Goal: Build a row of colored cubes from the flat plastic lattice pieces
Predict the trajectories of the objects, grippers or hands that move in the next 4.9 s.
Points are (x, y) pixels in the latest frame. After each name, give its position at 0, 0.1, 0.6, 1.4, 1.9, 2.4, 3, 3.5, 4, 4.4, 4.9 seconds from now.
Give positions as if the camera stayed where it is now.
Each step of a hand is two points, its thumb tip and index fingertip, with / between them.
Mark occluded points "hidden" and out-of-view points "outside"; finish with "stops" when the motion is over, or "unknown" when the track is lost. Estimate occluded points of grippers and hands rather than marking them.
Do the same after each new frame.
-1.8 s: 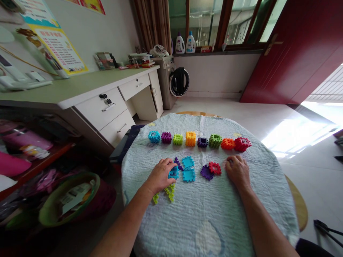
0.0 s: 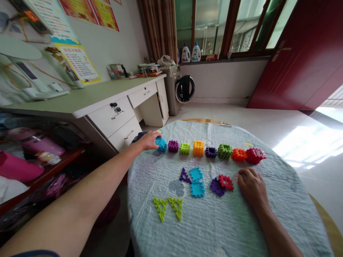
lime green triangle piece: (160, 207) (160, 207) (160, 207) (160, 210) (177, 184) (173, 182) stops
lime green triangle piece: (176, 207) (176, 207) (176, 207) (176, 207) (176, 207) (176, 207) (178, 201) (176, 193) (174, 188) (172, 182) (172, 181)
left hand: (157, 146)/(162, 138) (157, 145)/(162, 139) (158, 147)/(163, 138) (158, 212)/(162, 203) (175, 183)/(178, 184) (173, 200)/(180, 190) (176, 205)/(180, 198) (176, 202)/(175, 191) (169, 192)/(172, 188) (167, 182)/(172, 177) (167, 183)/(168, 181)

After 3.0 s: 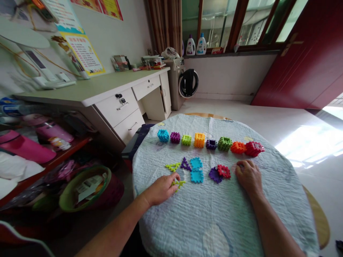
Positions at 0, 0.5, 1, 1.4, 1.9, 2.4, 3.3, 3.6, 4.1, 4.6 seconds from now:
lime green triangle piece: (173, 167) (173, 167) (173, 167) (174, 166) (174, 166) (186, 136) stops
lime green triangle piece: (178, 183) (176, 177) (175, 173) (173, 169) (173, 168) (186, 137) stops
left hand: (176, 188)/(180, 183) (177, 186)/(175, 177) (170, 178)/(173, 174) (169, 169)/(173, 165) (168, 170)/(170, 168) (184, 141)/(182, 139) (186, 141)/(183, 139) (187, 166)/(190, 163) (198, 186)/(196, 186) (196, 168)/(198, 163)

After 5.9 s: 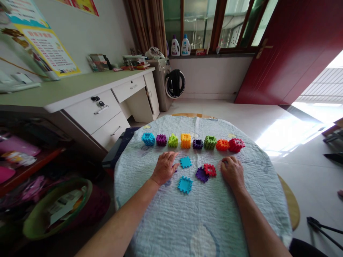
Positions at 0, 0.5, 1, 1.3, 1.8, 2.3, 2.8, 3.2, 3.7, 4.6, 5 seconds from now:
light blue solid square piece: (185, 185) (187, 178) (184, 173) (185, 175) (186, 162) (188, 160) (187, 161) (153, 143) (146, 133) stops
light blue solid square piece: (185, 163) (185, 163) (185, 163) (185, 163) (188, 160) (189, 161) (188, 162) (153, 145) (147, 135) (148, 136) hidden
left hand: (178, 164)/(179, 155) (184, 178)/(187, 177) (185, 183)/(183, 172) (187, 183)/(183, 172) (186, 167)/(186, 158) (188, 166)/(185, 158) (187, 167)/(185, 158) (153, 149)/(154, 140) (145, 139)/(147, 132) (143, 139)/(150, 130) (157, 153)/(161, 141)

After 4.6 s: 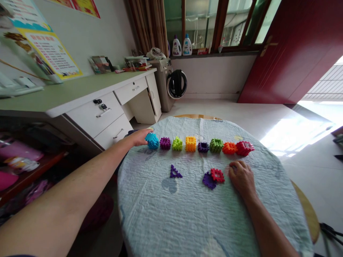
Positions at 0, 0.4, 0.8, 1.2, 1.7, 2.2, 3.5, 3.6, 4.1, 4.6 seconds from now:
dark purple solid square piece: (208, 181) (208, 181) (209, 181) (212, 180) (204, 179) (201, 177) (201, 177) (201, 177) (201, 177) (203, 168)
red square frame piece: (217, 176) (217, 176) (217, 176) (217, 174) (217, 179) (216, 178) (247, 143) stops
left hand: (147, 143)/(154, 133) (161, 158)/(166, 145) (199, 187)/(208, 181) (208, 186)/(210, 185) (202, 173)/(204, 174) (172, 167)/(174, 160) (167, 166)/(169, 163) stops
right hand: (230, 168)/(229, 166) (231, 167)/(229, 166) (231, 168)/(229, 167) (231, 168)/(228, 167) (231, 168)/(228, 167) (214, 185)/(209, 170) (248, 150)/(242, 142) (248, 149)/(242, 141) (218, 167)/(212, 159) (205, 174)/(200, 164)

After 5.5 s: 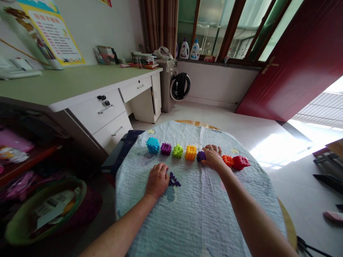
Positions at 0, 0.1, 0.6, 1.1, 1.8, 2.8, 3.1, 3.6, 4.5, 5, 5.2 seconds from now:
dark purple triangle piece: (174, 181) (174, 181) (172, 180) (192, 172) (206, 157) (204, 154) stops
right hand: (203, 160)/(202, 153) (200, 161)/(199, 153) (176, 186)/(172, 182) (194, 177)/(193, 174) (205, 157)/(205, 157) (216, 180)/(213, 184) (216, 180)/(212, 185) (216, 181)/(215, 187) (230, 182)/(233, 187) (257, 164)/(247, 161) (256, 155)/(241, 155)

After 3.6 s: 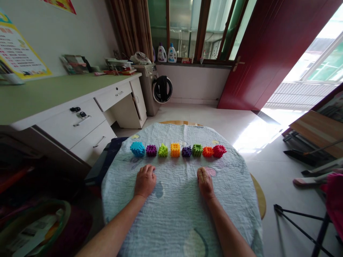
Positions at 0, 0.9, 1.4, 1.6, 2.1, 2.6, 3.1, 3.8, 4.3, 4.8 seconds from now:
red square frame piece: (219, 148) (219, 148) (219, 148) (220, 148) (198, 169) (173, 193) (173, 193) (173, 193) (173, 193) hidden
stack of yellow lattice pieces: (175, 150) (175, 150) (175, 150) (175, 150) (175, 150) (175, 150) (175, 150) (172, 150) (171, 165) (172, 166)
stack of dark purple lattice pieces: (186, 152) (186, 152) (186, 152) (186, 152) (186, 152) (186, 152) (175, 157) (155, 179) stops
stack of green lattice pieces: (197, 150) (197, 150) (197, 150) (197, 150) (197, 150) (191, 150) (177, 172) (179, 179) stops
stack of orange lattice pieces: (208, 152) (208, 152) (208, 152) (208, 152) (196, 157) (187, 163) stops
stack of red lattice pieces: (219, 151) (219, 151) (219, 151) (219, 151) (207, 166) (191, 183) stops
left hand: (152, 173)/(156, 170) (152, 173)/(156, 170) (152, 173)/(155, 170) (152, 173)/(155, 170) (152, 173)/(155, 170) (152, 174)/(155, 170) (152, 174)/(155, 170) (152, 175)/(156, 171) (152, 174)/(156, 171) (131, 138)/(136, 141)
right hand: (199, 170)/(199, 176) (211, 169)/(214, 173) (232, 149)/(225, 149) (230, 142)/(219, 144) (205, 158)/(201, 161) (193, 143)/(192, 144) (184, 164)/(179, 163) (172, 142)/(174, 146) (174, 166)/(171, 164) (203, 174)/(203, 170)

